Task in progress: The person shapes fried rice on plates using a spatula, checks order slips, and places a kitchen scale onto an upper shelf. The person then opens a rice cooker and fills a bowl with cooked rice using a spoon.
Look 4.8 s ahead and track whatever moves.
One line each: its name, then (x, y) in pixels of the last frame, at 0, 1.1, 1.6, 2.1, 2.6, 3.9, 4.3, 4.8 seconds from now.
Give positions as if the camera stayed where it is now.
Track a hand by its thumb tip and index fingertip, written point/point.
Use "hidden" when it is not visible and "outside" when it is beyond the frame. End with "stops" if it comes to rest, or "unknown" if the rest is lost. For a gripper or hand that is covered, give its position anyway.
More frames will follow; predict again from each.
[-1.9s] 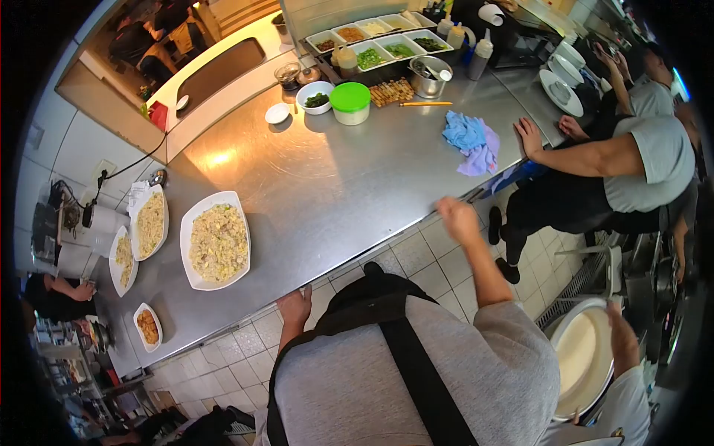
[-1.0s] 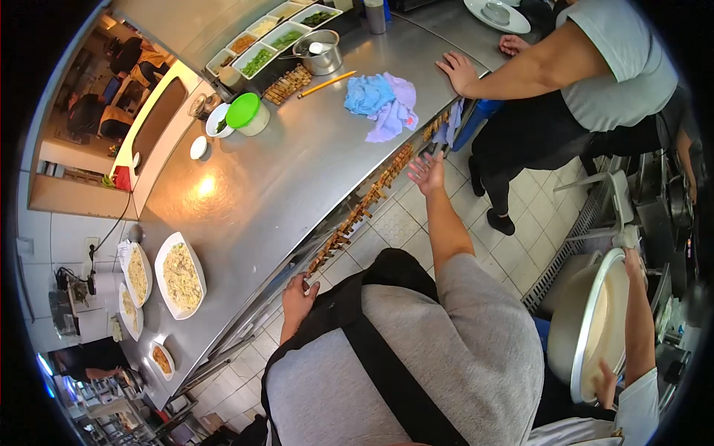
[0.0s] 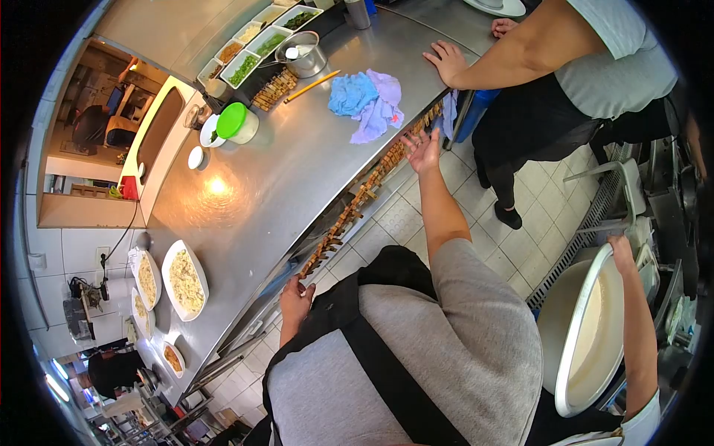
large white plate of fried rice: (184, 280) (184, 280) (184, 280) (184, 280) (186, 283) (232, 219) (241, 204) (236, 206)
small white dish of fried food: (173, 358) (173, 358) (173, 358) (173, 359) (174, 346) (177, 277) stops
wooden-handled serving spoon: hidden (281, 258) (173, 273) (172, 243) (120, 176) stops
blue cloth: (351, 94) (351, 94) (351, 94) (351, 94) (351, 94) (332, 98) (252, 148) (257, 148)
left hand: (313, 287)/(303, 281) (287, 281)/(279, 263) (201, 358)/(200, 353) (180, 365)/(185, 362) (184, 358)/(186, 353) (210, 257)/(208, 247) (220, 244)/(215, 236) (220, 245)/(216, 235)
right hand: (437, 127)/(419, 130) (278, 248)/(275, 244) (159, 291)/(158, 287) (161, 251)/(158, 239) (180, 250)/(185, 249) (326, 116)/(328, 105) (242, 150)/(242, 142) (255, 133)/(249, 126)

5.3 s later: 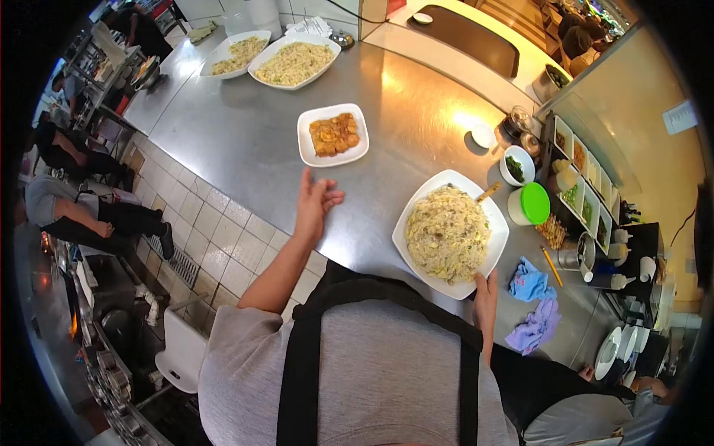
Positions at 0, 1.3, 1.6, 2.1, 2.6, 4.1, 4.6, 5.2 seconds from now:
large white plate of fried rice: (448, 234) (457, 73) stops
white order slip: hidden hidden hidden hidden hidden hidden outside (244, 108)
left hand: (324, 182)/(312, 170) (355, 120)/(358, 114) (352, 139)/(356, 133) (353, 140)/(358, 133) (353, 138)/(357, 133) outside unknown
right hand: (479, 274)/(489, 257) outside unknown

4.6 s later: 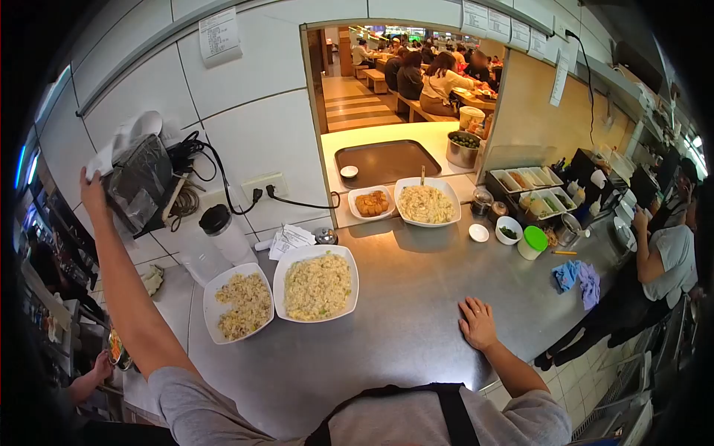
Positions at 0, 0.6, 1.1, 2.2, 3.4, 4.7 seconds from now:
white order slip: (102, 163) (353, 357) (424, 323) (453, 17) hidden hidden
white order slip: hidden (268, 387) (329, 394) (342, 388) (588, 389) (660, 355)
white order slip: hidden (300, 365) (360, 374) (375, 369) (587, 357) (659, 324)
left hand: (94, 170)/(88, 170) (375, 374)/(367, 363) (358, 374)/(353, 368) (377, 369)/(370, 370) (586, 359)/(589, 359) (660, 329)/(659, 330)
right hand: (462, 322)/(463, 303) (371, 361)/(361, 349) (435, 315)/(424, 311) (446, 155)/(438, 159) (595, 389)/(591, 384) (661, 360)/(660, 358)

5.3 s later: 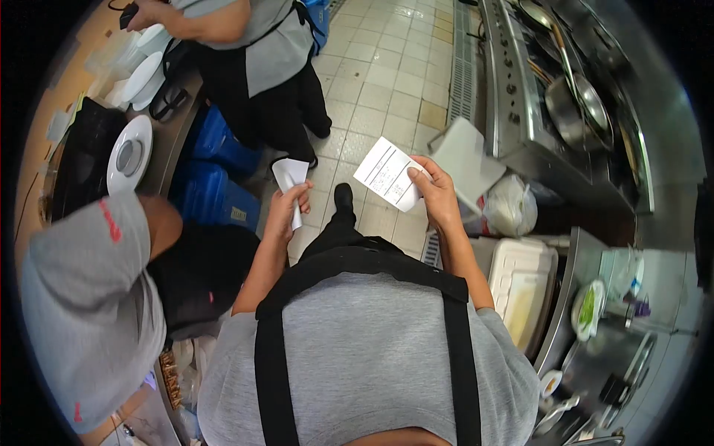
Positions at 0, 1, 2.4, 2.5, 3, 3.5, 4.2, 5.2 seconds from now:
white order slip: (389, 174) outside hidden hidden hidden hidden hidden hidden
white order slip: (291, 184) outside hidden hidden hidden hidden outside (367, 92)
left hand: (305, 185)/(311, 187) outside outside outside outside outside outside (437, 82)/(439, 96)
right hand: (411, 168)/(405, 160) outside unknown

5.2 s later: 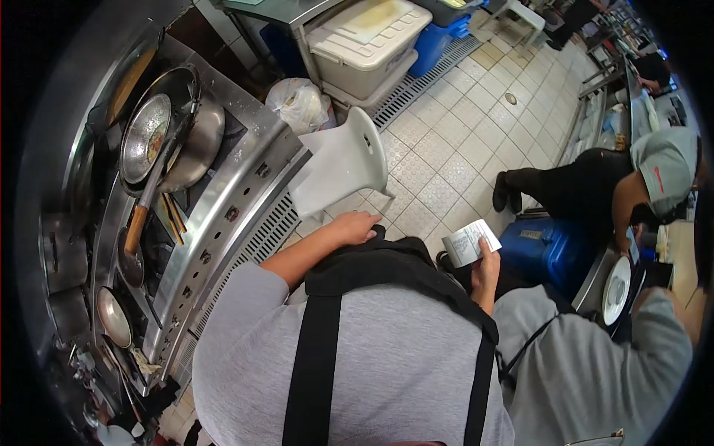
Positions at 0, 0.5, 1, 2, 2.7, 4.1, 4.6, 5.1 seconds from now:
white order slip: (471, 242) (476, 166) (532, 114) (586, 39) (610, 43) (620, 40) (608, 27) (610, 35)
left hand: (372, 235)/(376, 218) (375, 196)/(375, 186) (474, 109)/(473, 103) (578, 30)/(578, 32) (604, 37)/(605, 37) (621, 46)/(619, 43) (608, 31)/(606, 28) (608, 31)/(606, 33)
right hand: (482, 238)/(478, 232) (487, 160)/(481, 159) (534, 113)/(530, 113) (600, 65)/(598, 64) (631, 99)/(634, 103) (628, 65)/(628, 65) stops

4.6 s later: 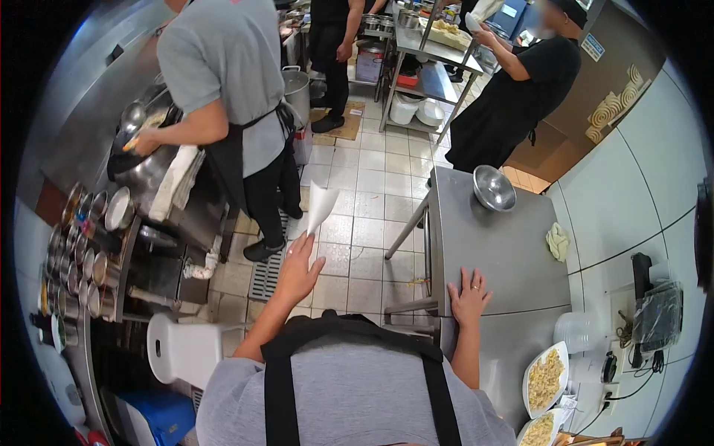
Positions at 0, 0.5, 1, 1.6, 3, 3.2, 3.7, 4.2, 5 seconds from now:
white order slip: (320, 206) (350, 229) (406, 139) (462, 132) hidden hidden hidden hidden hidden
left hand: (321, 260)/(311, 236) (333, 223)/(331, 237) (404, 187)/(397, 164) (435, 129)/(445, 133) (397, 367)/(397, 371) (382, 358)/(386, 358) (378, 435)/(382, 432) outside outside
right hand: (451, 287)/(466, 270) (457, 276)/(470, 262) (457, 274)/(471, 260) (460, 275)/(474, 260) (452, 432)/(464, 433) (452, 433)/(465, 435) outside outside outside

